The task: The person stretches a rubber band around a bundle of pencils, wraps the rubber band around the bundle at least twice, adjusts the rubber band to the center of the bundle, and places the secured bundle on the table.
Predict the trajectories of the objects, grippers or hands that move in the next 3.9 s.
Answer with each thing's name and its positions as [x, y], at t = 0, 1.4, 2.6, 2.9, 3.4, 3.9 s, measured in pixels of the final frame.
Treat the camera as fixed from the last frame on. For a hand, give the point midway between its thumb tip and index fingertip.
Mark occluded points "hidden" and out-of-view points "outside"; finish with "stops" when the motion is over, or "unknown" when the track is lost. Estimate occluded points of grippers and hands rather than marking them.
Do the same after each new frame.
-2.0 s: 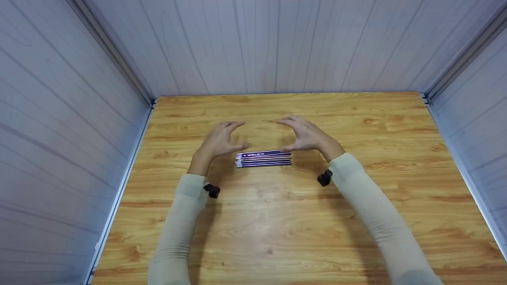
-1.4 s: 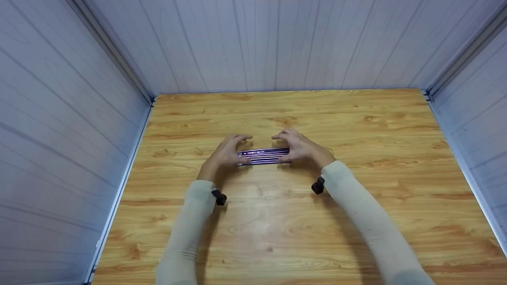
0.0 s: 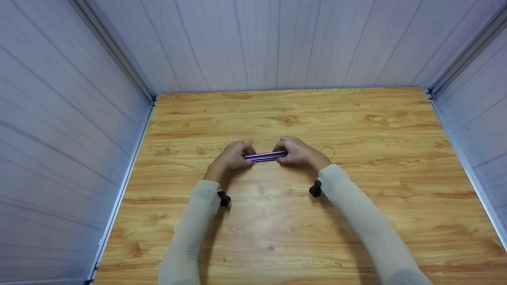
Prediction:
bundle of purple striped pencils: [265, 157] [265, 154] [268, 147] [268, 148] [263, 137] [264, 136]
left hand: [252, 158] [251, 158] [256, 152] [256, 152] [248, 144] [250, 142]
right hand: [273, 156] [277, 155] [279, 148] [277, 147] [289, 127] [287, 134]

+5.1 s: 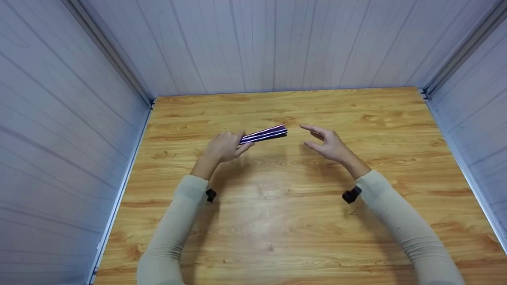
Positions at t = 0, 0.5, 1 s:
right hand: [300, 132] [312, 142] [318, 153]

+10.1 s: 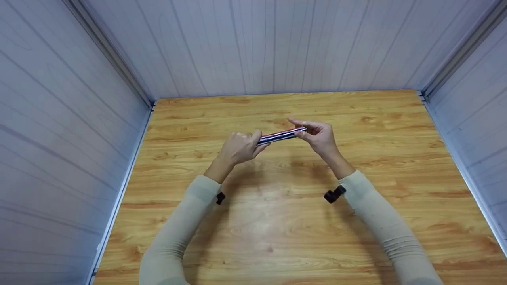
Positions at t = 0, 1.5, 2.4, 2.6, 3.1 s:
bundle of purple striped pencils: [276, 137] [268, 143] [272, 126] [273, 125] [273, 133]
thin yellow rubber band: [301, 129] [289, 138] [303, 125] [307, 126] [307, 120]
right hand: [290, 125] [282, 140] [292, 123] [298, 117] [301, 114]

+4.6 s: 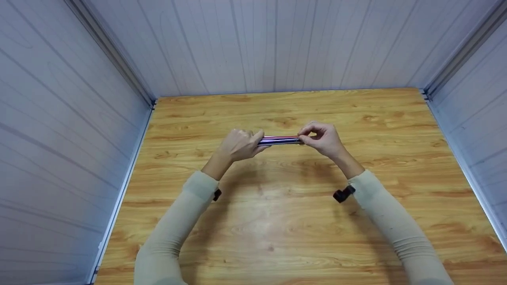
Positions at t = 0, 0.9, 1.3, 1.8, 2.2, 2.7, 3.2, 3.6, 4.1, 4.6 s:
bundle of purple striped pencils: [276, 140] [281, 141] [285, 143] stops
left hand: [260, 141] [266, 145] [270, 145] [268, 144] [272, 146] [275, 140] [270, 139] stops

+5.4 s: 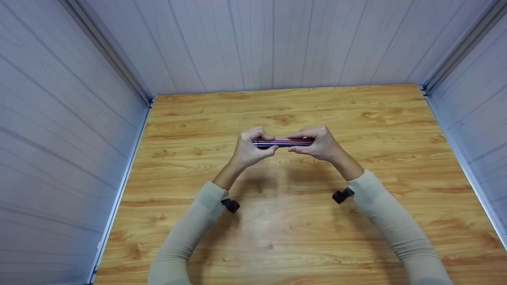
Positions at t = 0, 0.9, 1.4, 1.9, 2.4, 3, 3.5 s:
right hand: [286, 142] [284, 141] [285, 139] [290, 139] [301, 135] [298, 132] [295, 139]

